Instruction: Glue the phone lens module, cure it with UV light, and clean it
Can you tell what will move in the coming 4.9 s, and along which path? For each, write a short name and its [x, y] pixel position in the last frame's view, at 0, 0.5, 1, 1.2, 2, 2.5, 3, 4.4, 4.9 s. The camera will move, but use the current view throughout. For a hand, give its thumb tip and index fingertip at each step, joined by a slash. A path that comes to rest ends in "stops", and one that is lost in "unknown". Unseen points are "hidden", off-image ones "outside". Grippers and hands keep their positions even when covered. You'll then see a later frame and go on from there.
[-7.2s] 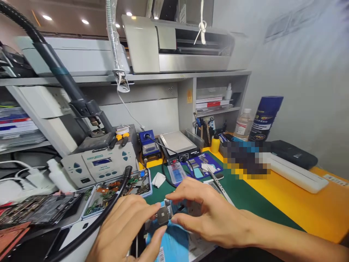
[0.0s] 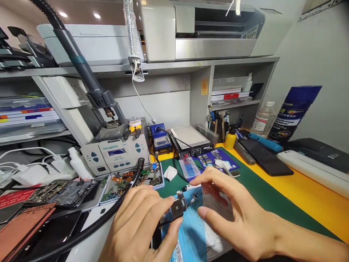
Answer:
small dark phone module with flex cable: [178, 207] [183, 210] stops
left hand: [169, 213]/[176, 206] [174, 214]/[180, 206] [173, 217]/[180, 208] [175, 218]/[180, 211] [175, 220]/[180, 209] stops
right hand: [205, 208]/[196, 189] [197, 218]/[185, 195] [196, 216]/[185, 197] [196, 216]/[185, 197] [195, 217]/[184, 198] [195, 218]/[186, 198] [196, 218]/[185, 201] [192, 233]/[183, 199] [192, 232]/[183, 198]

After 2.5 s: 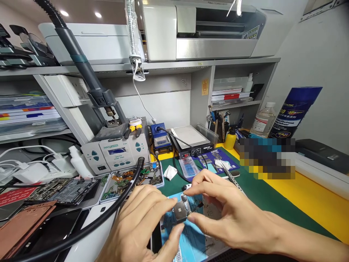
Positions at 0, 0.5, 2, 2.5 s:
right hand: [194, 217]/[185, 197] [195, 217]/[184, 200] [191, 231]/[183, 198] [191, 231]/[182, 197]

